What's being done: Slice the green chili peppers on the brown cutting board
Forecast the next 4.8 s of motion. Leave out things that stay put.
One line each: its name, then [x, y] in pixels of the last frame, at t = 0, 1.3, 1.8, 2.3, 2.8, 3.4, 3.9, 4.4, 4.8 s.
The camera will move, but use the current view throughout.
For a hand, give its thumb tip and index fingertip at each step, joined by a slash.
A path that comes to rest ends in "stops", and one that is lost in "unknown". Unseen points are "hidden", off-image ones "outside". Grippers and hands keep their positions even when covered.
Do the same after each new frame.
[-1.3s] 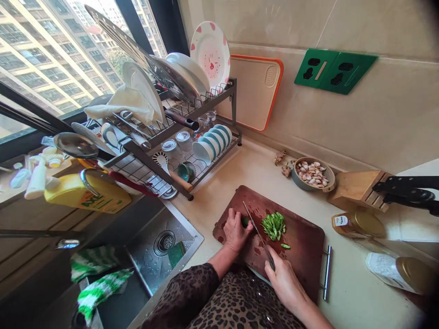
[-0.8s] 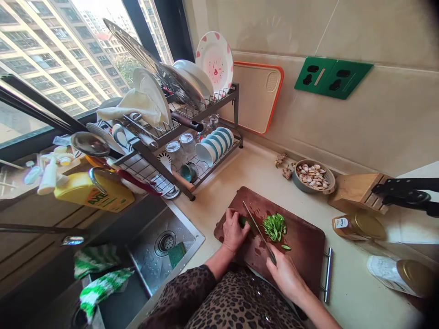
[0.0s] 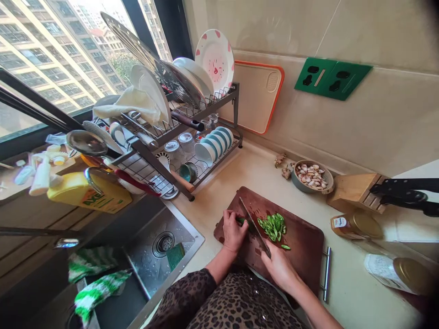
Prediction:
kitchen knife with dark handle: [256, 229] [249, 224] [261, 239] [262, 234] [248, 226] [250, 226] [253, 238] [256, 232] [258, 238]
right hand: [262, 248]/[256, 235] [258, 244]/[251, 233] [270, 266]/[262, 251] [268, 258]/[261, 244] [260, 250]/[254, 237] [258, 252]/[250, 239] [265, 264]/[257, 249] [262, 253]/[253, 243] [270, 265]/[263, 250]

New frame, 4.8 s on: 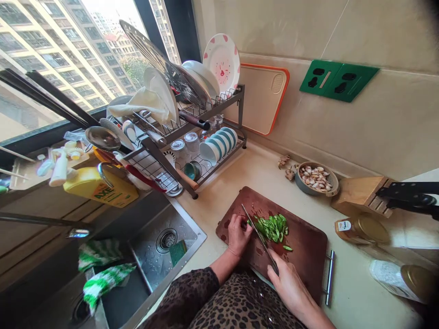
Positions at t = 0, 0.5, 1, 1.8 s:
kitchen knife with dark handle: [260, 238] [260, 234] [259, 231] [259, 228]
right hand: [271, 265]/[265, 250] [266, 257]/[258, 247] [265, 255]/[258, 248] [262, 251]/[259, 249]

